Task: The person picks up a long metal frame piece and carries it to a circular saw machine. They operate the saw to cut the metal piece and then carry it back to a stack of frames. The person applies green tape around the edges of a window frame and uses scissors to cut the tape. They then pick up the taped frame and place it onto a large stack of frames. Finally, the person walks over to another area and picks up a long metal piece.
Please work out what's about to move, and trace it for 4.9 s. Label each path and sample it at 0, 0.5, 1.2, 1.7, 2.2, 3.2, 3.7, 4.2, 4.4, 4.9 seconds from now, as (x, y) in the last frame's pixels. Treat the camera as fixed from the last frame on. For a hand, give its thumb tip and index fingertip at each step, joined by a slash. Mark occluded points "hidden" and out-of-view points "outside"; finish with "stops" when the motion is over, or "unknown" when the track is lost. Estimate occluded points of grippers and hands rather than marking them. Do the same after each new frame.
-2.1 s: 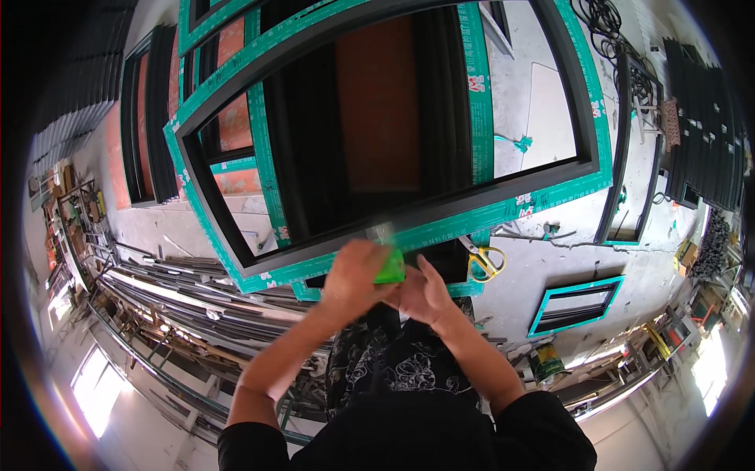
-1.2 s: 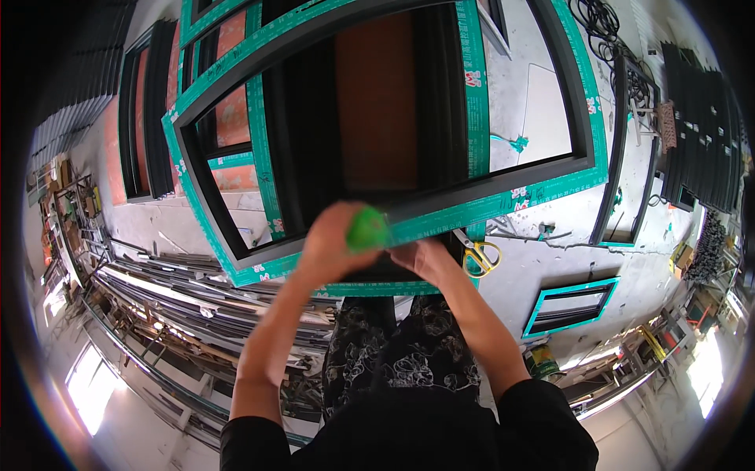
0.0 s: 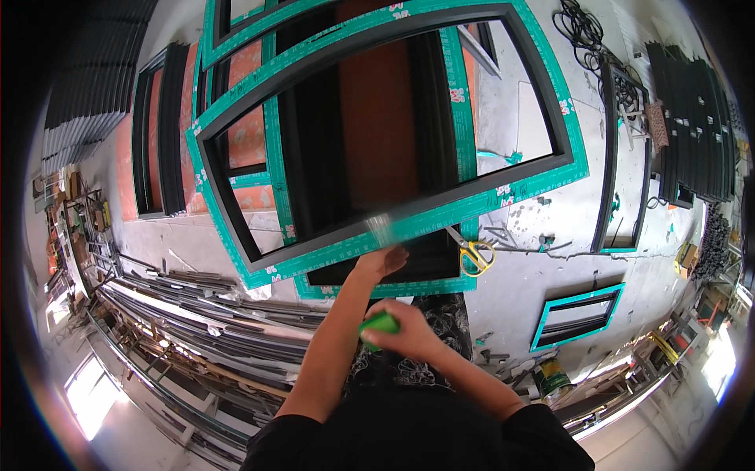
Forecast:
green roll of clear tape: (379, 329) (425, 270) (395, 305) (368, 360) (324, 391) (209, 293) (274, 229) (311, 196) (370, 129) (380, 60)
black window frame with green film: (383, 132) (383, 132) (362, 156) (371, 160) stops
left hand: (394, 239)/(398, 242) (355, 270)/(358, 272) (326, 294)/(307, 271) (337, 361)/(329, 340) (304, 395)/(302, 385) (185, 293)/(189, 293) (174, 165)/(175, 168) (257, 102)/(257, 103) (309, 31)/(312, 27) (375, 66)/(374, 56)
right hand: (365, 337)/(371, 319) (433, 276)/(423, 250) (396, 318)/(403, 290) (392, 358)/(363, 340) (339, 387)/(325, 359) (223, 293)/(220, 281) (282, 235)/(284, 217) (322, 194)/(319, 190) (382, 124)/(379, 123) (393, 62)/(383, 71)

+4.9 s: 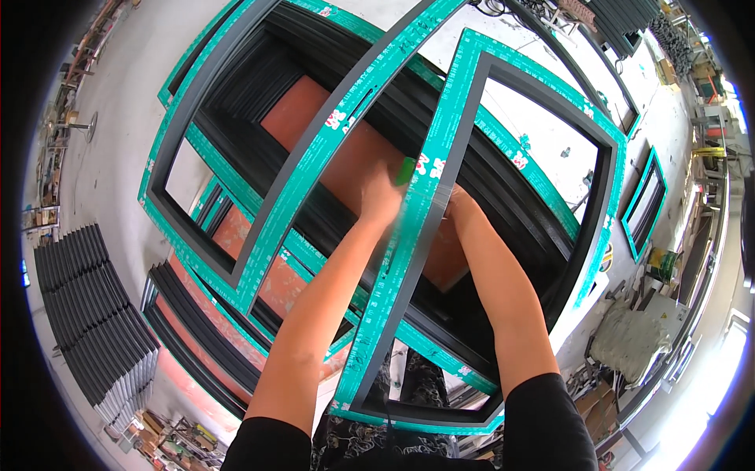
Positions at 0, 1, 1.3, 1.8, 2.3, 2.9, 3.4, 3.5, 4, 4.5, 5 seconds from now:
green roll of clear tape: (406, 171) (425, 188) (469, 218) (387, 165) (465, 204) (357, 166) (489, 204) (484, 210) (591, 342) (597, 283) (604, 291)
black window frame with green film: (495, 235) (495, 235) (495, 235) (495, 235) (495, 235) (495, 235) (502, 249) (498, 252) (485, 253) (498, 257) (517, 263)
left hand: (410, 181)/(392, 169) (438, 191)/(422, 176) (424, 181)/(420, 172) (380, 165)/(389, 173) (417, 181)/(419, 180) (343, 154)/(365, 161) (445, 163)/(413, 136) (446, 161)/(419, 136) (426, 173)/(406, 131) (430, 176)/(412, 131) (445, 176)/(420, 131)
right hand: (420, 164)/(413, 177) (430, 225)/(469, 173) (454, 230)/(477, 192) (428, 192)/(429, 181) (454, 221)/(477, 185) (457, 207)/(465, 191) (468, 191)/(486, 196) (460, 199)/(481, 200) (552, 356)/(588, 307) (582, 290)/(597, 279) (588, 251)/(590, 248)

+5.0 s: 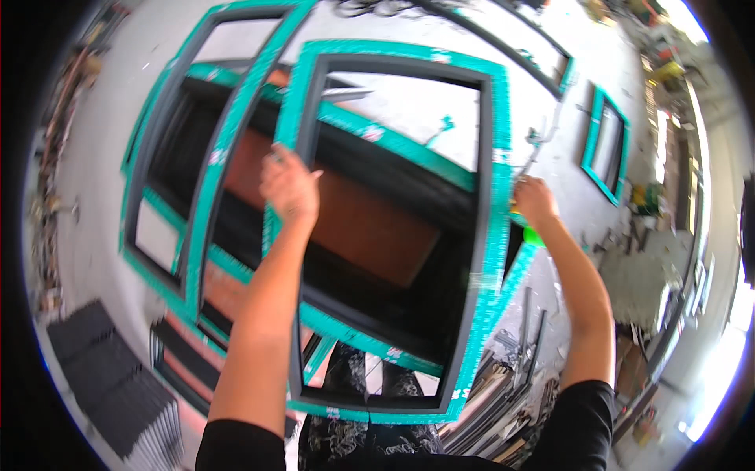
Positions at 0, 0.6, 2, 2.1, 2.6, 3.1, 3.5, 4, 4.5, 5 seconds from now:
yellow-handled scissors: (517, 205) (410, 299) (299, 283) (302, 283) (293, 283) (224, 257) (296, 290) (310, 307) (299, 291) (312, 219)
black window frame with green film: (395, 230) (381, 228) (376, 235) (377, 236) (379, 234) stops
strip of green protective film: hidden (286, 225) (286, 225) (286, 225) (286, 225) (286, 225) (284, 226) (283, 236) (269, 225) (261, 170)
left hand: (315, 174)/(274, 146) (277, 245)/(266, 232) (284, 313)/(272, 300) (283, 313)/(271, 299) (280, 315)/(271, 301) (285, 302)/(262, 292) (288, 278)/(279, 279) (276, 271)/(271, 277) (258, 241)/(258, 247) (227, 152)/(233, 164)
right hand: (515, 200)/(518, 196) (427, 310)/(421, 280) (321, 263)/(325, 295) (323, 264)/(326, 294) (305, 275)/(310, 294) (231, 274)/(235, 255) (305, 290)/(308, 281) (319, 321)/(320, 296) (317, 295)/(310, 278) (330, 230)/(326, 203)

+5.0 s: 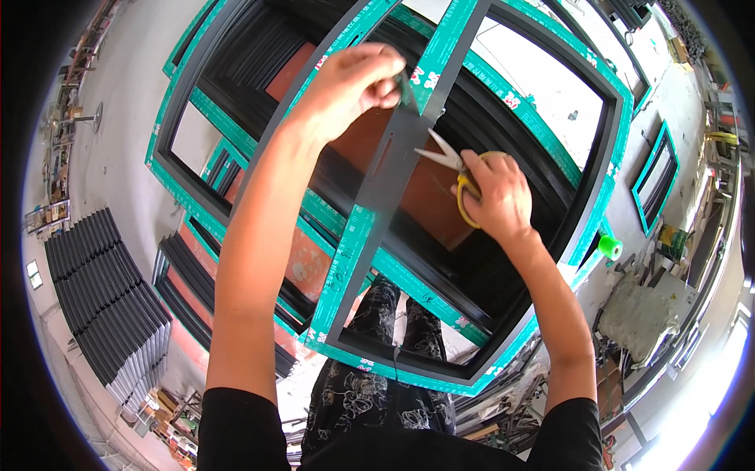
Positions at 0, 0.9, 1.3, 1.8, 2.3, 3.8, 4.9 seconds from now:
yellow-handled scissors: (461, 172) (488, 195) (481, 298) (450, 294) (340, 177) (586, 418) (680, 273)
black window frame with green film: (260, 88) (260, 88) (260, 88) (238, 51) (249, 62) (268, 39) (268, 39)
strip of green protective film: (406, 94) (286, 234) (286, 278) (240, 165) (199, 183) (583, 415) hidden
left hand: (397, 59)/(397, 75) (264, 256)/(267, 249) (295, 274)/(293, 278) (285, 177)/(253, 158) (242, 200)/(215, 174) (575, 410)/(587, 407) (684, 234)/(687, 217)
right hand: (460, 186)/(468, 157) (478, 203)/(495, 176) (469, 305)/(488, 287) (436, 300)/(454, 278) (321, 184)/(330, 174) (590, 412)/(586, 411) (683, 265)/(677, 264)

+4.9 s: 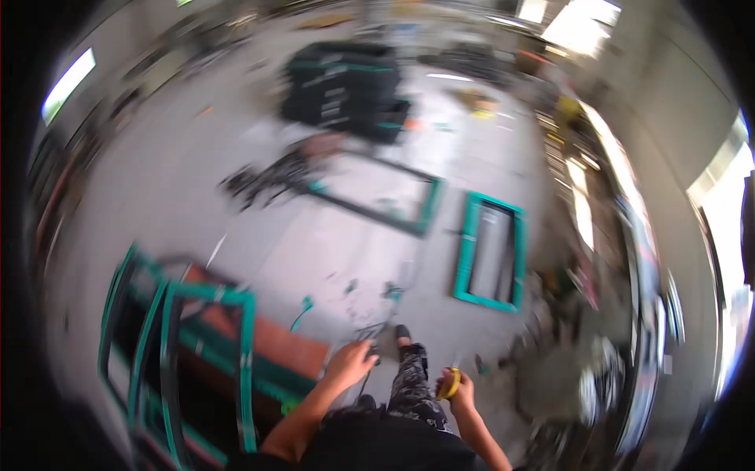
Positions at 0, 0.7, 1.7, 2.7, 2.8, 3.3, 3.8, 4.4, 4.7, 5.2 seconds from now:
yellow-handled scissors: (453, 379) (291, 220) (177, 345) (134, 203) (155, 175) (253, 66) (313, 26) (305, 78) (280, 88) (259, 89)
black window frame with green film: (208, 371) (208, 371) (220, 386) (183, 287) (189, 264) (214, 142) (238, 45) (275, 35) (261, 46) (265, 47)
left hand: (375, 359)/(370, 341) (278, 362)/(273, 368) (270, 404)/(294, 417) (245, 340)/(249, 330) (241, 318)/(247, 310) (213, 205)/(220, 201) (207, 100)/(220, 93) (220, 30)/(231, 34) (211, 39)/(217, 46) (217, 36)/(220, 43)
right hand: (445, 371)/(445, 372) (286, 222)/(287, 219) (178, 345)/(171, 338) (137, 207)/(130, 201) (160, 179)/(153, 170) (256, 72)/(250, 58) (308, 28)/(316, 20) (303, 71)/(314, 72) (277, 81)/(284, 84) (258, 81)/(262, 90)

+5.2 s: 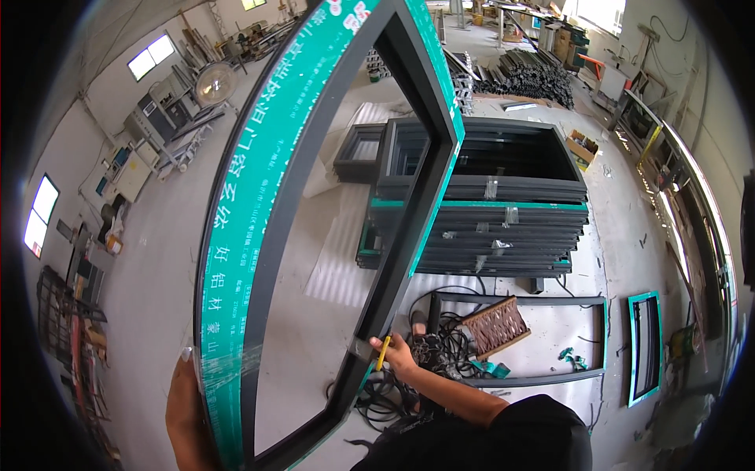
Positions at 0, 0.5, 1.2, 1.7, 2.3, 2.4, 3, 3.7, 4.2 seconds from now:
yellow-handled scissors: (383, 351) (390, 215) (456, 159) (494, 170) (506, 225) (508, 219) (512, 180) (493, 169) (483, 164)
black window frame with green film: (330, 235) (394, 102) (469, 107) (489, 125) (484, 156) (486, 154) (483, 144) (467, 138) (477, 139)
left hand: (179, 344)/(204, 336) (332, 62)/(329, 83) (500, 47)/(493, 68) (507, 97)/(495, 107) (486, 209)/(483, 201) (489, 205)/(486, 197) (478, 189)/(474, 184) (429, 185)/(418, 184) (422, 187)/(413, 186)
right hand: (372, 338)/(380, 338) (389, 199)/(387, 211) (465, 147)/(454, 154) (512, 164)/(508, 167) (513, 214)/(517, 228) (515, 206)/(520, 222) (512, 176)/(530, 179) (488, 174)/(494, 160) (477, 170)/(489, 158)

